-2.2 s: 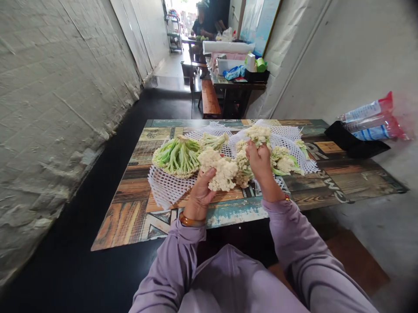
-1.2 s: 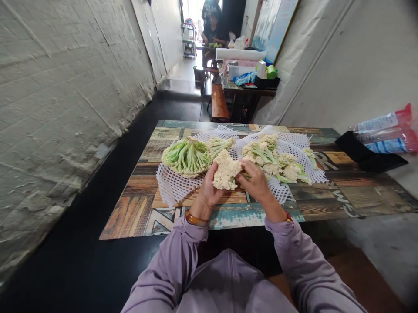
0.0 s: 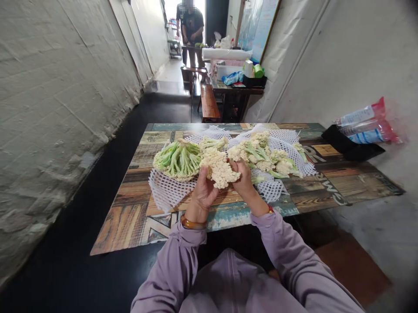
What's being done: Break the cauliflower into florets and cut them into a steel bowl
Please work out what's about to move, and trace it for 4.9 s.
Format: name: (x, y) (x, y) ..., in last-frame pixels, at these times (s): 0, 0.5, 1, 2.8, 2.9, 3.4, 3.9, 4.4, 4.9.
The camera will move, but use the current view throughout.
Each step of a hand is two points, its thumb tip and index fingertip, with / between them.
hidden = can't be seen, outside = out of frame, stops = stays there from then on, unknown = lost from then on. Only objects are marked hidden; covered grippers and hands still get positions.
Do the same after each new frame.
large cauliflower head with green stalks: (178, 160) (178, 160) (178, 160) (178, 160) (178, 160) (188, 160) (186, 165) (188, 175) (197, 172)
white foam mesh wrap: (172, 187) (172, 187) (172, 187) (172, 187) (172, 187) (172, 187) (187, 186) (165, 190) (166, 178)
left hand: (210, 163)/(216, 158) (219, 169)/(218, 158) (217, 169)/(219, 160) (221, 167)/(220, 160) (220, 166)/(219, 160) (184, 148)/(172, 136) (182, 158)/(176, 148) (206, 194)/(201, 185) (210, 197)/(213, 187)

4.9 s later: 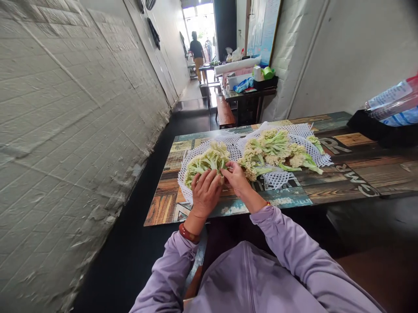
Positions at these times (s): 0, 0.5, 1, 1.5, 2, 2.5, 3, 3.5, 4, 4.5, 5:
large cauliflower head with green stalks: (208, 165) (204, 167) (205, 172) (208, 163) (210, 161) (212, 160) (212, 160) (220, 155) stops
left hand: (220, 184)/(221, 176) (219, 184)/(222, 173) (225, 188)/(230, 177) (224, 180)/(216, 164) (224, 175)/(218, 160) (220, 170)/(218, 158) (222, 170)/(218, 156) (232, 164)/(227, 151) (229, 159)/(226, 154) (228, 160)/(224, 155) (231, 164)/(225, 151)

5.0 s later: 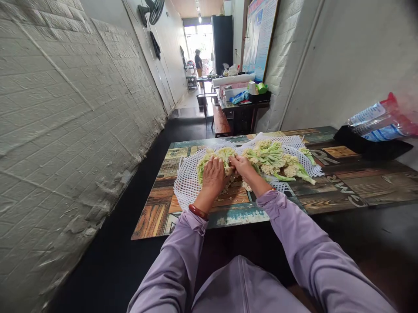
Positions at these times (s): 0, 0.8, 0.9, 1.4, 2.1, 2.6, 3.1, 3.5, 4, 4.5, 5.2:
large cauliflower head with green stalks: (216, 163) (212, 170) (211, 169) (208, 172) (210, 169) (212, 167) (211, 169) (209, 168) (211, 171) stops
cauliflower floret: hidden hidden hidden hidden hidden hidden hidden hidden (216, 148) (233, 155) hidden
left hand: (228, 173)/(222, 160) (221, 180)/(213, 164) (221, 181)/(213, 165) (218, 180)/(204, 167) (222, 181)/(209, 166) (223, 180)/(213, 167) (223, 180)/(214, 168) (222, 179)/(213, 168) (219, 178)/(212, 168) (219, 179)/(210, 169) (210, 176)/(201, 169)
right hand: (228, 157)/(229, 164) (215, 161)/(213, 161) (214, 162)/(211, 162) (200, 164)/(204, 160) (208, 159)/(207, 151) (214, 154)/(212, 154) (210, 161)/(207, 153) (205, 152)/(208, 152) (218, 141)/(218, 150) (231, 154)/(233, 158) (225, 163)/(223, 166)

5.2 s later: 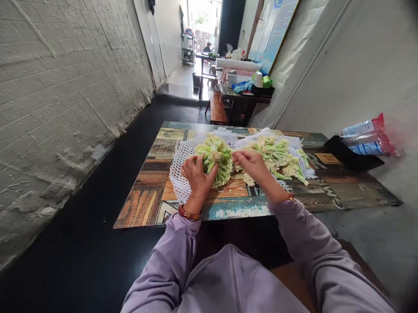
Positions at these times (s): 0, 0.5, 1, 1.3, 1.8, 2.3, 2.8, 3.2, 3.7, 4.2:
large cauliflower head with green stalks: (214, 160) (217, 161) (214, 152) (212, 159) (214, 162) (217, 165) (220, 169) (203, 158) (212, 157) (213, 158)
white foam mesh wrap: (182, 169) (182, 169) (182, 169) (182, 169) (182, 169) (195, 162) (191, 148) stops
left hand: (215, 165)/(205, 157) (225, 173)/(219, 163) (224, 173)/(219, 163) (216, 184)/(212, 171) (217, 192)/(206, 173) (200, 196)/(200, 198) (209, 175)/(197, 159) (200, 173)/(182, 158) (216, 170)/(202, 148) (210, 166)/(200, 151)
right hand: (236, 153)/(231, 156) (230, 154)/(229, 166) (229, 154)/(236, 161) (229, 161)/(232, 158) unknown

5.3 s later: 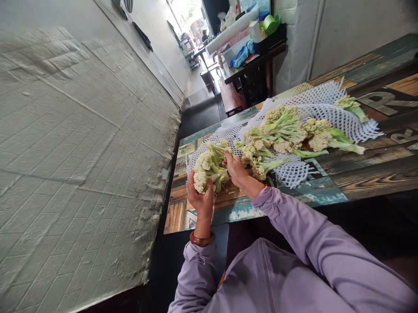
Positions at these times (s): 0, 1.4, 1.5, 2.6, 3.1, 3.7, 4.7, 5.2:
large cauliflower head with green stalks: (210, 170) (213, 171) (213, 171) (197, 181) (199, 171) (214, 173) (212, 176) (208, 175)
cauliflower floret: hidden hidden hidden hidden hidden (212, 160) (233, 140) (245, 144)
left hand: (209, 181)/(194, 171) (214, 187)/(200, 177) (212, 187)/(199, 177) (195, 187)/(180, 178) (205, 189)/(178, 170) (208, 174)/(202, 163) (197, 173)/(195, 164) (197, 165)/(195, 158)
right hand: (225, 146)/(226, 161) (222, 171)/(220, 163) (220, 169)/(219, 164) (222, 171)/(222, 166) (210, 165)/(208, 160) (217, 166)/(218, 159) (230, 146)/(235, 145) (226, 172)/(213, 164)

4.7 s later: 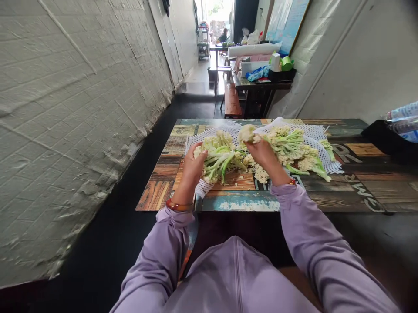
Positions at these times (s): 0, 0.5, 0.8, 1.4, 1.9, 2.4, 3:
cauliflower floret: (248, 135) (262, 142) (262, 142) (262, 142) hidden hidden hidden
left hand: (207, 152)/(204, 143) (213, 144)/(207, 138) (205, 141)/(204, 136) (216, 161)/(203, 145) (218, 163)/(210, 145) (216, 163)/(208, 148) (217, 165)/(210, 150)
right hand: (244, 139)/(246, 141) (236, 160)/(227, 149) (228, 159)/(219, 152) (228, 156)/(227, 153) (230, 155)/(225, 150) (228, 146)/(226, 153) (238, 143)/(241, 140)

